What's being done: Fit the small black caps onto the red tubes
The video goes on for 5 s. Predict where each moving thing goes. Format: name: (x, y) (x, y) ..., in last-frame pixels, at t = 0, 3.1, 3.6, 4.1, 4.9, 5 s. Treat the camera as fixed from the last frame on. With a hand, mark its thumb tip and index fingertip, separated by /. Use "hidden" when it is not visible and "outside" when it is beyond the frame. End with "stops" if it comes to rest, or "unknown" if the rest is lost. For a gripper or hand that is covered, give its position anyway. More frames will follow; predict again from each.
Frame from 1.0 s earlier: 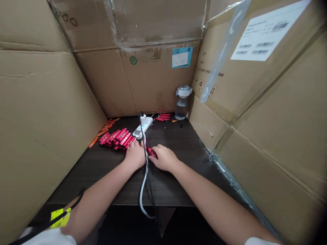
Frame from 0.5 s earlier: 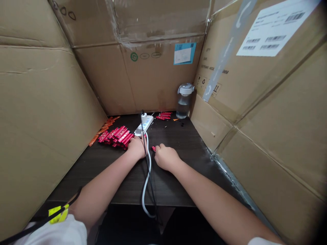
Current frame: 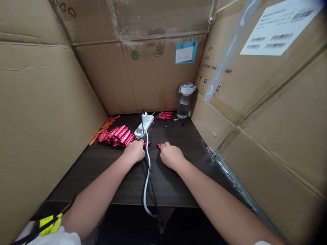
red tube: (159, 146) (178, 134) (165, 140) (165, 139) (166, 143) (167, 143)
handful of red tubes: (147, 144) (155, 149) (155, 150) (155, 151) (156, 159) (158, 158)
left hand: (142, 150)/(142, 145) (165, 135)/(164, 136) (166, 136)/(168, 137) (167, 138)/(169, 137) (165, 144)/(170, 143) (165, 145)/(169, 144)
right hand: (162, 151)/(163, 149) (174, 128)/(171, 131) (168, 132)/(165, 131) (170, 134)/(168, 133) unknown

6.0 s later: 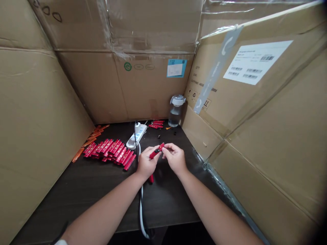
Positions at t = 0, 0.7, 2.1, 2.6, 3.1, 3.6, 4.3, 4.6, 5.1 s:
handful of red tubes: (152, 165) (153, 168) (156, 166) (155, 169) (159, 159) (156, 168) (157, 162) (154, 168) (157, 168)
left hand: (161, 152)/(161, 147) (163, 154)/(167, 149) (164, 157)/(166, 158) (169, 158)/(170, 153) (163, 157)/(166, 148) (167, 161)/(169, 159) (163, 162)/(164, 159) (164, 161)/(166, 159) (167, 160)/(170, 159)
right hand: (162, 148)/(163, 148) (168, 145)/(172, 151) (166, 147)/(164, 150) (167, 151)/(165, 148) (168, 150)/(163, 150) (169, 151)/(168, 157) (161, 150)/(162, 157) (163, 150)/(163, 157) (167, 149)/(166, 156)

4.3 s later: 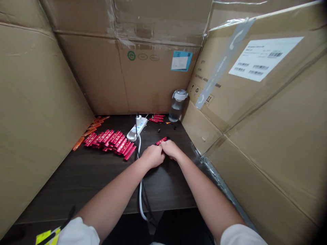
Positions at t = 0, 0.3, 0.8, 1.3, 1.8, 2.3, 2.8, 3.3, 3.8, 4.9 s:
handful of red tubes: (156, 154) (153, 160) (156, 160) (152, 159) (155, 157) (156, 159) (156, 157) (156, 158) (149, 158) (148, 158)
left hand: (162, 154)/(162, 151) (163, 153)/(165, 152) (167, 153)/(169, 152) (165, 150)/(165, 146) (166, 149)/(167, 145) (169, 150)/(166, 140) (166, 146)/(164, 142) (166, 147)/(167, 145) (162, 149)/(159, 149) (157, 142)/(156, 143)
right hand: (160, 143)/(161, 150) (162, 143)/(162, 149) (166, 142)/(165, 148) (166, 144)/(166, 147) (165, 141)/(162, 144) (167, 144)/(165, 143) (166, 141)/(165, 141) (165, 145)/(168, 146) (170, 137)/(173, 139) (162, 132)/(158, 131)

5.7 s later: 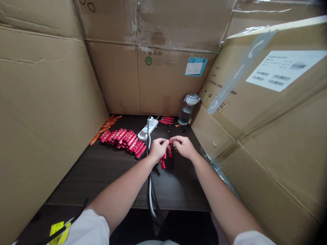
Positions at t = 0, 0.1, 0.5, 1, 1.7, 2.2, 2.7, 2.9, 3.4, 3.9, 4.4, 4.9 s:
left hand: (169, 141)/(169, 143) (168, 139)/(168, 143) (170, 141)/(171, 148) (174, 142)/(173, 141) (176, 147)/(178, 149) (174, 151)/(175, 142) (175, 151)/(178, 145) (174, 153)/(179, 148) (175, 149)/(173, 143) (176, 148)/(174, 145) (176, 148)/(174, 146) (170, 150)/(164, 150)
right hand: (173, 142)/(169, 142) (168, 147)/(166, 146) (167, 154)/(167, 147) (174, 146)/(176, 138) (177, 145)/(175, 147) (177, 144)/(174, 148) (177, 144)/(175, 149) (176, 144)/(174, 149) (177, 142)/(177, 148) (178, 143)/(178, 142) (185, 139)/(187, 141) (174, 145)/(176, 146)

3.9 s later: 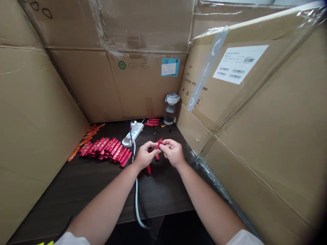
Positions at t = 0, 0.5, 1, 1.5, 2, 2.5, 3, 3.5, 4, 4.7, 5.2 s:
handful of red tubes: (150, 161) (148, 164) (145, 164) (148, 164) (149, 154) (153, 152) (158, 156) (158, 152) (158, 152) (153, 157) (153, 158)
red tube: hidden hidden (152, 151) (154, 155) stops
left hand: (160, 150)/(159, 147) (160, 150)/(158, 148) (156, 152)/(152, 154) (150, 139)/(151, 143) (150, 139)/(150, 140) (158, 147)/(159, 142) (161, 150)/(164, 144) (163, 154)/(164, 145) stops
right hand: (161, 145)/(162, 144) (167, 139)/(170, 141) (161, 147)/(163, 147) (155, 150)/(157, 157) (154, 149)/(154, 151) (160, 144)/(159, 146) (162, 148)/(162, 152) (164, 147)/(164, 152) (162, 146)/(161, 152) (158, 145)/(158, 149) (162, 143)/(159, 146)

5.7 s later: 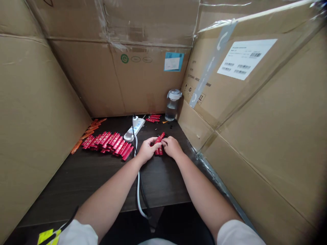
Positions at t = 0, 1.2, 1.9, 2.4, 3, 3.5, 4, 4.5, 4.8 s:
handful of red tubes: (156, 144) (155, 146) (152, 147) (149, 150) (158, 148) stops
left hand: (162, 143)/(161, 139) (162, 145)/(165, 142) (155, 145)/(152, 146) (151, 142)/(151, 135) (164, 153)/(159, 132) (163, 142)/(164, 146) (161, 147)/(163, 139) (161, 147)/(166, 144) (162, 148)/(165, 149)
right hand: (163, 142)/(161, 143) (161, 142)/(163, 142) (164, 140)/(165, 141) (163, 151)/(169, 156) (160, 146)/(158, 143) (163, 141)/(163, 139) (163, 142)/(162, 147) stops

